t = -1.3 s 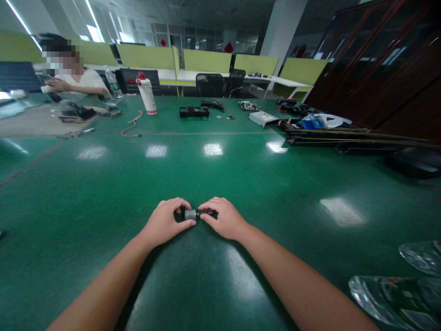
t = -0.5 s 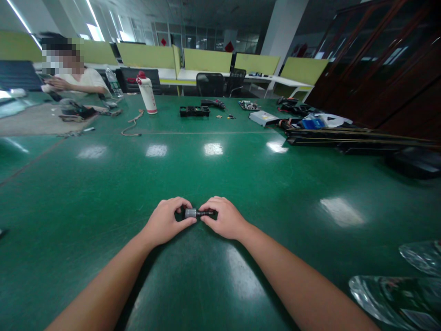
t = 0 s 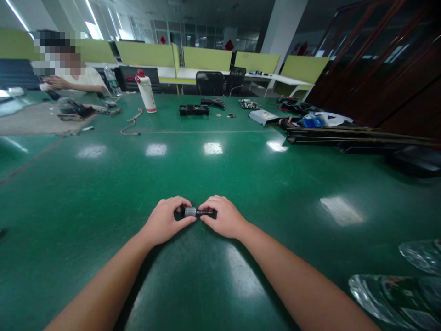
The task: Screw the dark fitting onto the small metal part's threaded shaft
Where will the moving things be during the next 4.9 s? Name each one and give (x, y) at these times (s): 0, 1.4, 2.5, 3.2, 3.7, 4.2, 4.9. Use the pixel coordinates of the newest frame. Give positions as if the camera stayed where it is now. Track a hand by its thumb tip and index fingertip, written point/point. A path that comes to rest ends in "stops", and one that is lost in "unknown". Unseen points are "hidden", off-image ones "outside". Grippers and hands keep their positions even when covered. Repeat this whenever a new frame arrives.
small metal cylinder with threaded shaft: (189, 211) (186, 207) (188, 211) (188, 211) (186, 207) (184, 201) (185, 205)
dark fitting: (206, 212) (216, 205) (202, 211) (203, 212) (205, 207) (216, 199) (214, 204)
left hand: (194, 218)/(192, 210) (191, 211)/(191, 205) (192, 216)/(192, 210) (192, 217)/(191, 210) (189, 211)/(189, 205) (186, 205)/(188, 199) (189, 208)/(189, 203)
right hand: (202, 218)/(199, 213) (213, 208)/(212, 207) (204, 218)/(199, 210) (201, 219)/(199, 212) (207, 211)/(202, 207) (215, 202)/(211, 199) (211, 205)/(206, 202)

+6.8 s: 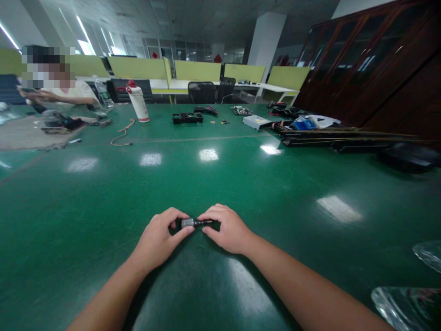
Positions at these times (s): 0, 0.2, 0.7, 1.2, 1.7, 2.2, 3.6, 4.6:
dark fitting: (204, 222) (202, 223) (204, 222) (215, 215) (215, 216) (203, 223) (204, 221) (216, 214)
right hand: (204, 230)/(197, 223) (202, 233)/(195, 222) (204, 227)/(199, 223) (214, 218)/(210, 215) (211, 219)/(206, 216) (207, 225)/(199, 214) (206, 225)/(200, 220) (216, 217)/(210, 215)

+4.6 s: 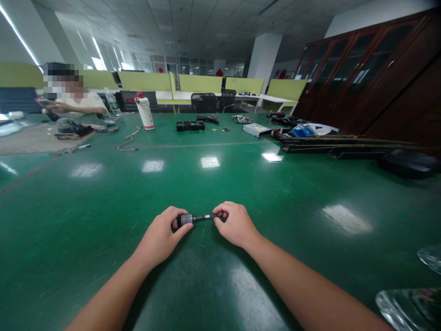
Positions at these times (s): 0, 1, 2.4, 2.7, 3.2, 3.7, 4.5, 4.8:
dark fitting: (218, 215) (206, 224) (206, 223) (206, 223) (206, 220) (217, 214) (214, 217) (204, 223)
right hand: (217, 218)/(212, 216) (210, 230)/(197, 217) (205, 229)/(203, 225) (206, 227)/(204, 224) (209, 224)/(205, 221) (216, 218)/(211, 215) (213, 220)/(206, 216) (210, 226)/(201, 215)

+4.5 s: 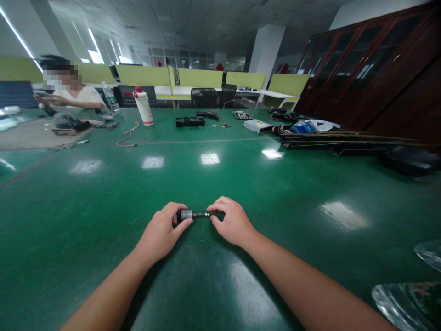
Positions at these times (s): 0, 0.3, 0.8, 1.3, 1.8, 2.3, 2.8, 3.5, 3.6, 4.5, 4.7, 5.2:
dark fitting: (213, 213) (203, 219) (204, 218) (202, 218) (204, 216) (206, 217) (207, 216) (219, 210) (220, 207) (205, 215) (205, 216) (207, 219)
right hand: (212, 216)/(206, 212) (209, 222)/(200, 211) (208, 222)/(200, 212) (208, 220)/(200, 212) (207, 217)/(201, 212) (204, 223)/(199, 216) (206, 221)/(202, 217) (217, 213)/(213, 211) (218, 211)/(214, 207) (210, 219)/(200, 207) (209, 220)/(201, 208) (205, 225)/(200, 218)

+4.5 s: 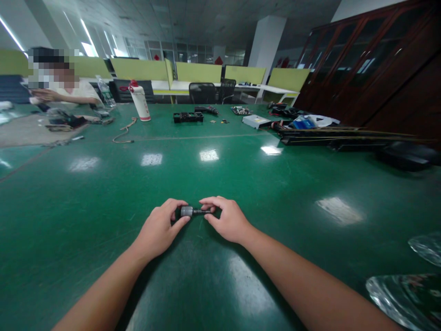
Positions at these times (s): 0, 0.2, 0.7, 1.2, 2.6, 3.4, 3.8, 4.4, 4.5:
right hand: (208, 215)/(198, 204) (207, 216)/(199, 204) (203, 221)/(198, 215) stops

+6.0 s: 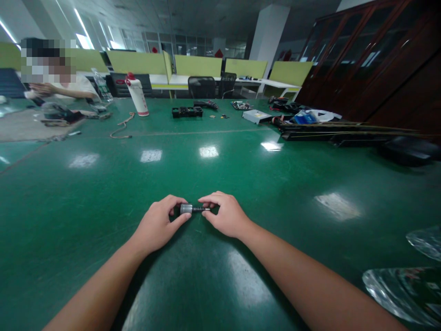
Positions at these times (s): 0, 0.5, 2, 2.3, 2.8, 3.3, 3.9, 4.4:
dark fitting: (201, 209) (202, 212) (204, 210) (211, 205) (214, 203) (201, 210) stops
right hand: (205, 212)/(197, 203) (200, 217)/(196, 212) (202, 214)/(200, 211) (210, 209)/(206, 206) (212, 207)/(208, 205) (204, 212)/(197, 201) (202, 217)/(196, 208) (200, 219)/(196, 212)

